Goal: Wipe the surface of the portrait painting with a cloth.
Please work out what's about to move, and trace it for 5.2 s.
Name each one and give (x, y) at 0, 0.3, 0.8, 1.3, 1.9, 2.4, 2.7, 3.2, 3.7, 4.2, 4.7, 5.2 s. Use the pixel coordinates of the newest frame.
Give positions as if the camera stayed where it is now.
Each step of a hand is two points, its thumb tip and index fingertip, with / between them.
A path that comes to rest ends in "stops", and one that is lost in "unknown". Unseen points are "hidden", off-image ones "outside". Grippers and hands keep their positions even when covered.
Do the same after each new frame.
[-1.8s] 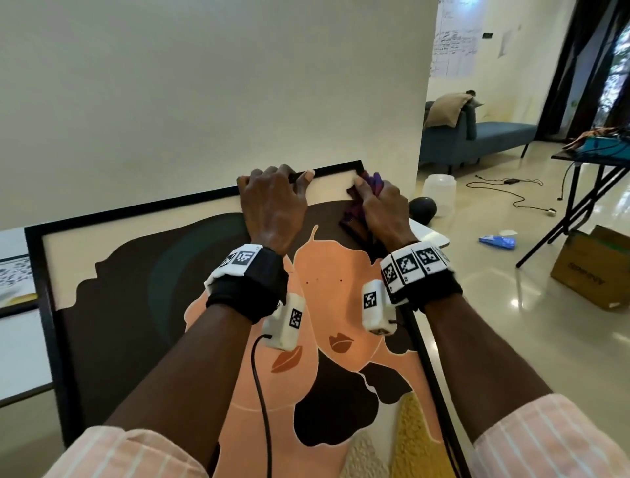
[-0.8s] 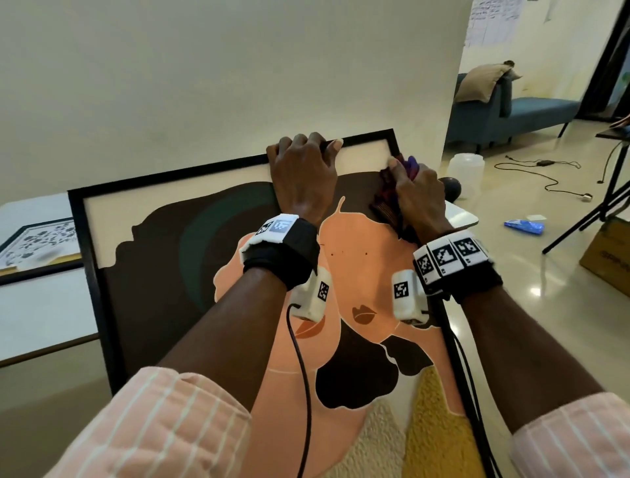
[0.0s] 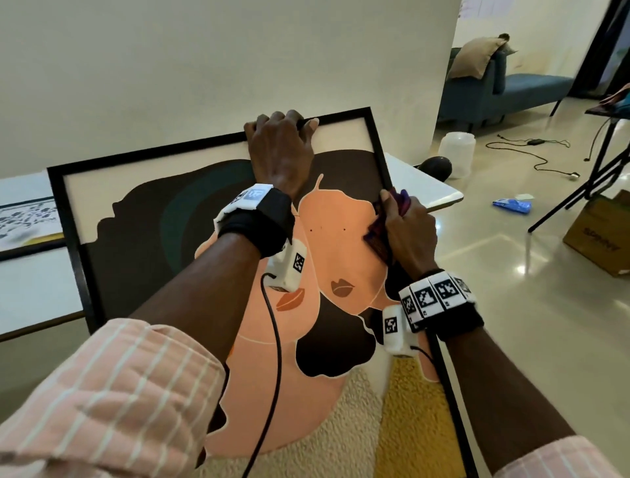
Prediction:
black-framed portrait painting of two women: (280, 332) (278, 332) (277, 332) (276, 327) (279, 325) (279, 326) (278, 326) (273, 324) stops
purple patterned cloth: (386, 223) (385, 218) (391, 257) (390, 272) (383, 277) (389, 284) (390, 301) (397, 311) (405, 347) (426, 399) (443, 439) (447, 442)
left hand: (312, 118)/(298, 123) (311, 119)/(297, 124) (308, 124)/(295, 127) (316, 145)/(293, 140) (374, 247)/(382, 242) (383, 265)/(383, 243) (382, 271)/(379, 244) (387, 285)/(383, 256) (399, 293)/(389, 268) (420, 335)/(389, 274) (421, 333)/(391, 279) (423, 333)/(395, 282)
right hand: (385, 189)/(390, 208) (386, 187)/(392, 205) (390, 223)/(397, 239) (392, 246)/(399, 259) (381, 256)/(387, 271) (382, 266)/(390, 278) (384, 278)/(391, 294) (389, 292)/(397, 302) (400, 325)/(410, 339) (420, 375)/(429, 386) (432, 407)/(437, 420) (433, 410)/(441, 424)

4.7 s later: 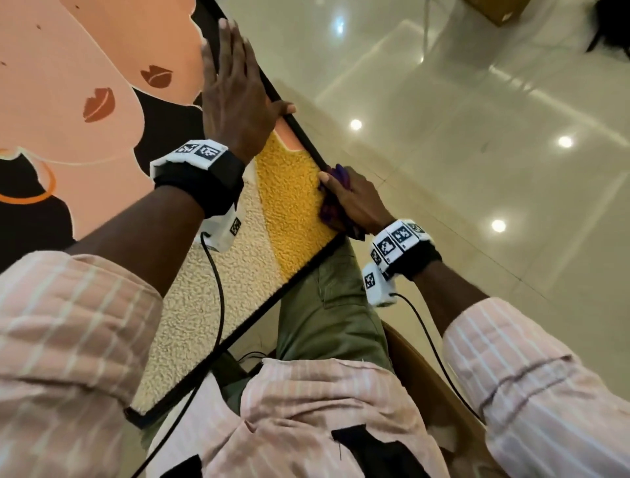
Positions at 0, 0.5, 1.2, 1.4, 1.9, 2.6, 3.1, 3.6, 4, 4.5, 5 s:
black-framed portrait painting of two women: (96, 143) (93, 142) (100, 140) (108, 137) (111, 136) (103, 134) (87, 108) (55, 112) (46, 122) (46, 123) (54, 122)
purple patterned cloth: (337, 199) (340, 199) (374, 212) (367, 215) (366, 208) (332, 230) (312, 207) (296, 201) (264, 238) (252, 246) (213, 293)
left hand: (293, 98)/(239, 32) (294, 96)/(243, 35) (369, 160)/(374, 156) (392, 169)/(334, 163) (397, 167)/(343, 148) (393, 171)/(338, 145) (339, 112)/(309, 97) outside outside outside outside
right hand: (322, 175)/(331, 187) (323, 177)/(334, 188) (368, 177)/(368, 189) (376, 183)/(366, 199) (381, 172)/(365, 191) (349, 189)/(339, 209) (332, 168)/(322, 191) (317, 173)/(303, 183) (296, 203)/(273, 221) (280, 221)/(264, 239) (222, 253)/(220, 281)

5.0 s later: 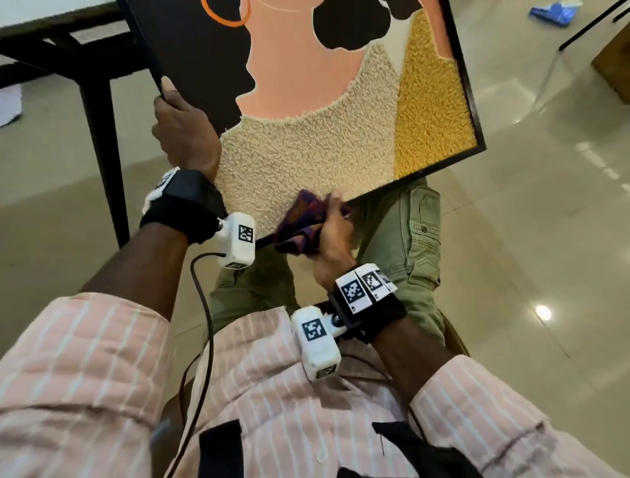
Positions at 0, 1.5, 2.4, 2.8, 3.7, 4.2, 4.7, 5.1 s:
black-framed portrait painting of two women: (290, 12) (283, 8) (285, 6) outside outside (258, 12) (260, 12) (264, 15)
purple patterned cloth: (303, 222) (178, 192) (205, 188) (215, 193) (169, 124) (152, 93) (159, 89) (152, 81)
left hand: (163, 80)/(168, 93) (173, 173)/(193, 188) (162, 157)/(195, 168) (140, 126)/(189, 154) (75, 28)/(135, 80) outside/(111, 53) outside/(112, 48) outside/(111, 33)
right hand: (329, 188)/(309, 216) (175, 187)/(165, 175) (227, 201)/(219, 134) (236, 198)/(217, 109) (217, 196)/(207, 136) (174, 133)/(177, 78) (190, 145)/(181, 80) (201, 150)/(184, 84)

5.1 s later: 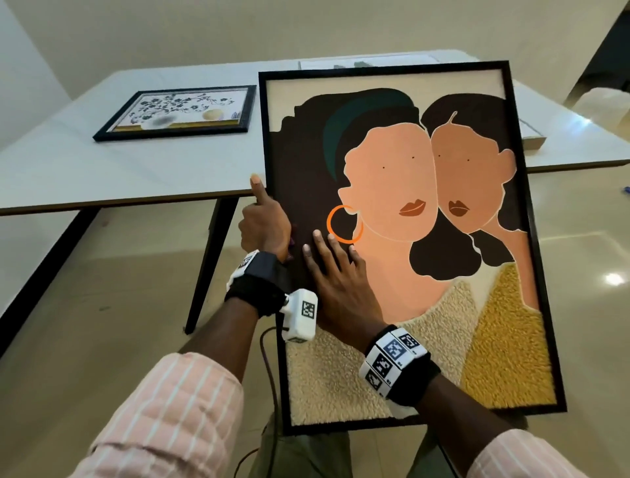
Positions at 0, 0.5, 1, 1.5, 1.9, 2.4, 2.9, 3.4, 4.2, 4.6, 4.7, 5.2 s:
black-framed portrait painting of two women: (400, 234) (419, 229) (426, 234) (424, 232) (424, 230) (428, 229) (438, 232) (432, 227) (426, 238) (422, 238) (431, 241) (419, 241)
purple patterned cloth: (290, 246) hidden hidden hidden (246, 49) (218, 91) outside outside outside outside outside outside
left hand: (251, 173)/(273, 208) (232, 165)/(258, 195) (216, 72)/(235, 119) (207, 8)/(205, 38) outside (188, 20)/(198, 57) outside outside outside outside outside outside
right hand: (308, 303)/(312, 250) (253, 72)/outside (248, 17)/outside outside outside outside outside outside outside outside outside outside

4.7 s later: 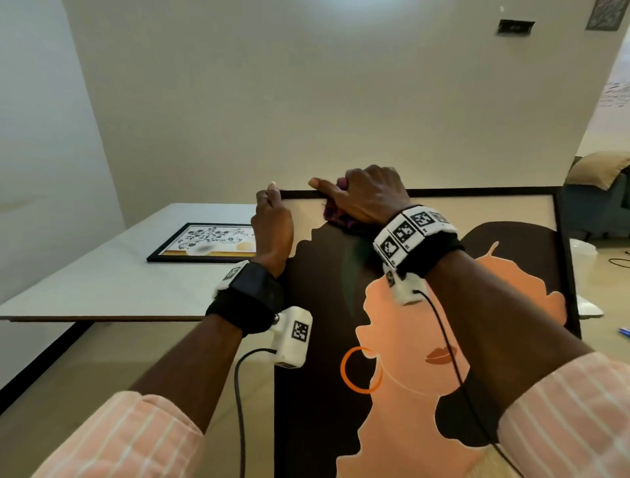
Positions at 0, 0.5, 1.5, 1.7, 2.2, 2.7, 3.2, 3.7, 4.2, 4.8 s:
black-framed portrait painting of two women: (423, 382) (412, 382) (411, 386) (401, 382) (403, 374) (398, 369) (397, 371) (404, 361) (402, 368) (405, 315)
purple patterned cloth: (343, 209) (360, 203) (428, 203) (472, 199) (535, 213) (394, 306) (392, 317) (408, 339) outside outside
left hand: (266, 193)/(271, 193) (332, 146)/(326, 170) (379, 183)/(374, 194) (366, 185)/(361, 204) (388, 198)/(376, 207) (381, 222)/(368, 221) (382, 234)/(366, 225) (362, 272)/(345, 263) (294, 371)/(282, 390) (312, 310)/(305, 327)
right hand: (314, 184)/(354, 207) (339, 170)/(368, 195) (410, 187)/(439, 198) (447, 189)/(474, 194) (537, 184)/(558, 201) (382, 298)/(398, 289) (381, 311)/(395, 301) (401, 333)/(412, 326) outside/(411, 473) outside/(436, 469)

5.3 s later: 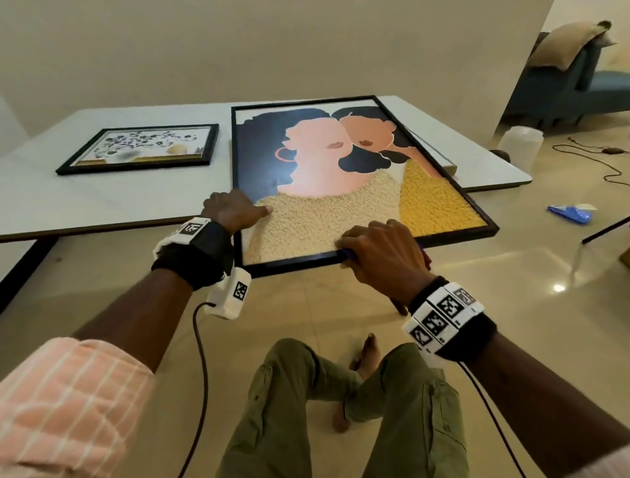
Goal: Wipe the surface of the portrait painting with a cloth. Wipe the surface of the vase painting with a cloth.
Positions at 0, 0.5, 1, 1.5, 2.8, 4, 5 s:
black-framed portrait painting of two women: (331, 158) (325, 137) (322, 129) (323, 129) (323, 129) (323, 129) hidden
purple patterned cloth: (404, 271) (388, 201) (377, 183) (291, 190) (229, 231) (441, 395) (329, 325)
small black-framed vase painting: (145, 147) (145, 147) (145, 147) (145, 147) (156, 193) (313, 360) (350, 369)
left hand: (271, 207)/(240, 203) (289, 209)/(253, 205) (288, 185)/(261, 179) (240, 170)/(219, 163) (83, 210)/(32, 227) (227, 310)/(234, 339) (291, 358)/(290, 325)
right hand: (344, 260)/(341, 249) (329, 199)/(329, 194) (329, 175)/(325, 168) (281, 177)/(277, 170) (216, 219)/(221, 220) (407, 403)/(433, 403) (330, 332)/(338, 320)

